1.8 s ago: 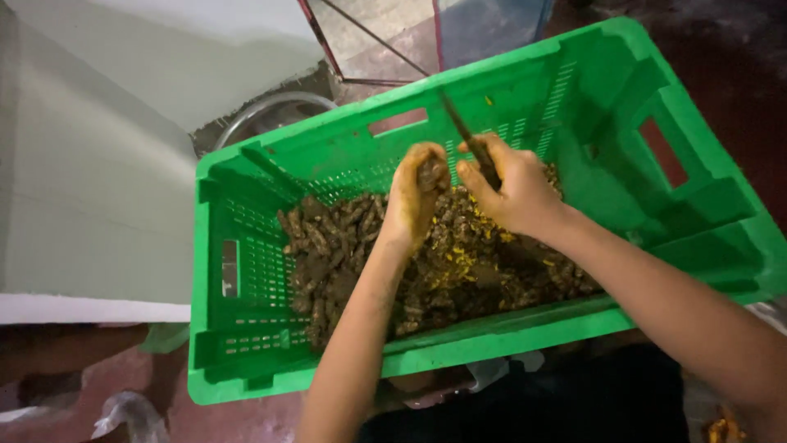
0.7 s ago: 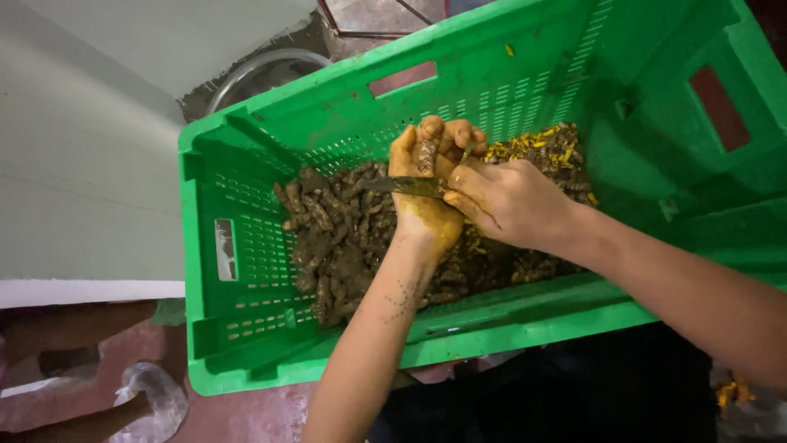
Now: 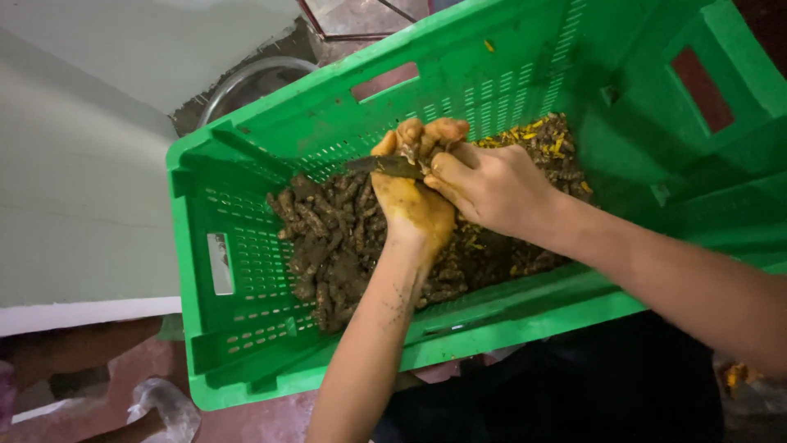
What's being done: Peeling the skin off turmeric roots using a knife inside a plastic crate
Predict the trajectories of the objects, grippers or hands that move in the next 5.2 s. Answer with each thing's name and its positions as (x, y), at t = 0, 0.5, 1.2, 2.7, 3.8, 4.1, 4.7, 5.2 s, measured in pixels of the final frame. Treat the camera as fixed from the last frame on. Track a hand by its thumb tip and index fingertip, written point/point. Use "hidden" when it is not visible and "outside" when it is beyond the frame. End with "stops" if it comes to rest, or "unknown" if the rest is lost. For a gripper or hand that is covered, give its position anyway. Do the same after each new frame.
small kitchen knife: (416, 169) (420, 160) (418, 155) (412, 177) (416, 161) (417, 160) (447, 113) (467, 136)
small turmeric root: (411, 158) (408, 169) (406, 177) (404, 149) (411, 148) (411, 146) (413, 145) (427, 148)
left hand: (385, 137)/(411, 138) (378, 147)/(406, 134) (374, 150)/(402, 143) (358, 132)/(415, 120) (344, 130)/(427, 125) (347, 127)/(437, 120) (348, 121)/(432, 112) (372, 121)/(449, 117)
right hand: (430, 182)/(448, 176) (426, 176)/(440, 166) (429, 171)/(436, 163) (426, 184)/(425, 168) (438, 163)/(436, 145) (439, 160)/(433, 147) (454, 121)/(456, 138) (437, 139)/(440, 158)

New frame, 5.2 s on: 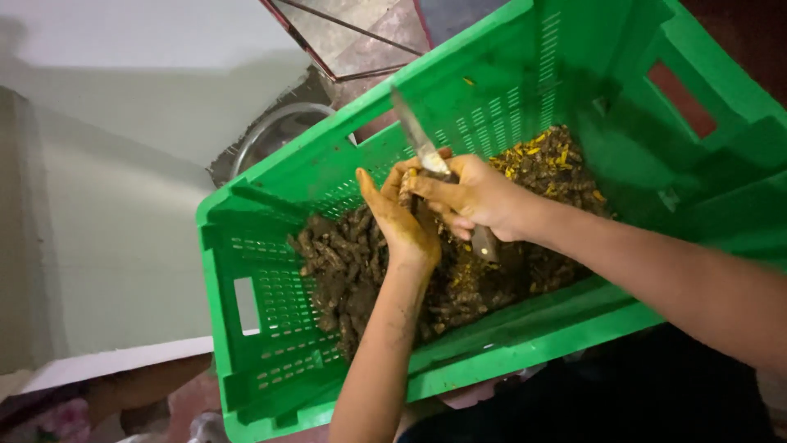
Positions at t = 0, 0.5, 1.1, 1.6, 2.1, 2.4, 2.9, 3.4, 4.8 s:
small kitchen knife: (441, 174) (401, 222) (398, 245) (394, 241) (396, 239) (394, 243) (394, 251) (398, 244) (409, 200)
small turmeric root: (407, 188) (390, 196) (386, 205) (388, 212) (378, 204) (382, 210) (386, 216) (393, 216) (404, 208)
left hand: (354, 171)/(425, 157) (376, 173)/(392, 174) (376, 178)/(384, 180) (379, 186)/(389, 190) (369, 173)/(375, 165) (378, 180)/(375, 166) (381, 180)/(376, 184) (378, 177)/(384, 187) (400, 174)/(403, 172)
right hand: (412, 181)/(420, 196) (405, 228)/(416, 208) (404, 254)/(418, 222) (406, 248)/(426, 214) (399, 250)/(417, 204) (400, 254)/(422, 212) (401, 265)/(429, 223) (404, 258)/(420, 202) (415, 217)/(428, 172)

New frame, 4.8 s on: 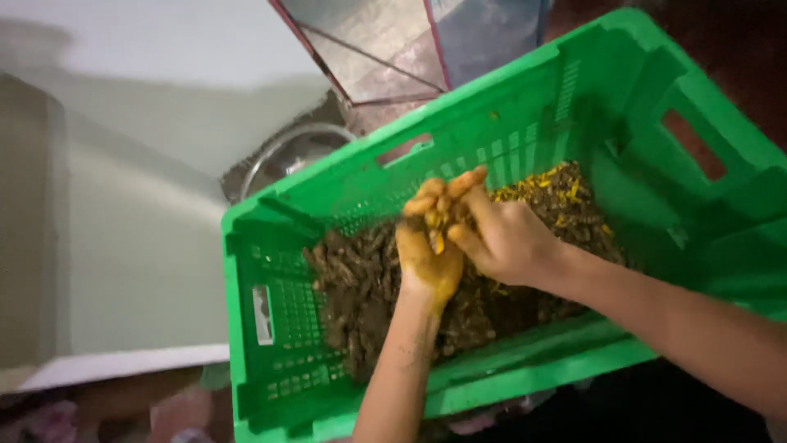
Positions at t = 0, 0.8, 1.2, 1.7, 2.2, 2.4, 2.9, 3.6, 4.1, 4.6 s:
small kitchen knife: (443, 223) (440, 247) (435, 233) (441, 254) (445, 221) (465, 212) (449, 237) (453, 226) (457, 225) (466, 207)
small turmeric root: (437, 230) (432, 225) (435, 212) (432, 230) (439, 240) (428, 237) (440, 231) (458, 245) (442, 222) (447, 192)
left hand: (434, 198)/(438, 197) (430, 196)/(440, 173) (441, 198)/(447, 173) (427, 196)/(459, 156) (444, 189)/(457, 156) (421, 205)/(432, 153) (432, 201)/(440, 186) (462, 201)/(468, 176) (436, 199)/(452, 156) (442, 193)/(452, 202)
right hand: (448, 239)/(461, 199) (441, 260)/(459, 226) (440, 252)/(457, 214) (445, 271)/(460, 229) (443, 231)/(462, 199) (445, 238)/(455, 217) (441, 250)/(450, 211) (467, 224)/(479, 181) (444, 237)/(455, 214) (466, 227)/(481, 184)

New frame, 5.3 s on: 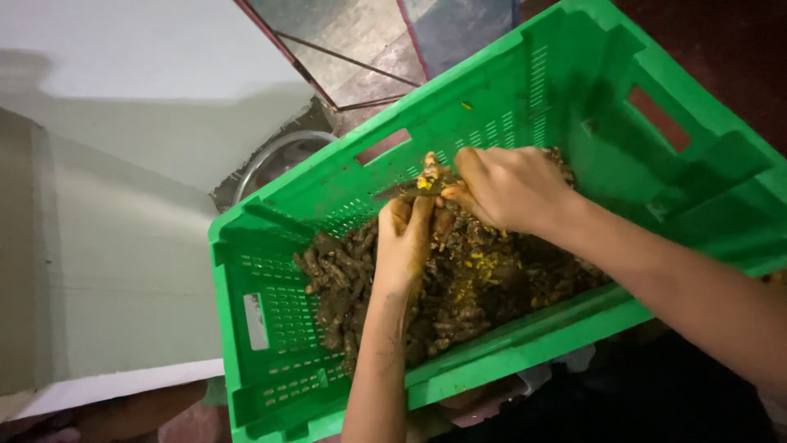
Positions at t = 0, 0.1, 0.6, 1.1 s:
left hand: (433, 190)/(447, 198) (431, 192)/(440, 202) (424, 188)/(438, 184) (424, 191)/(441, 198)
right hand: (447, 192)/(468, 166) (446, 188)/(466, 163) (454, 191)/(461, 179) (459, 196)/(445, 181)

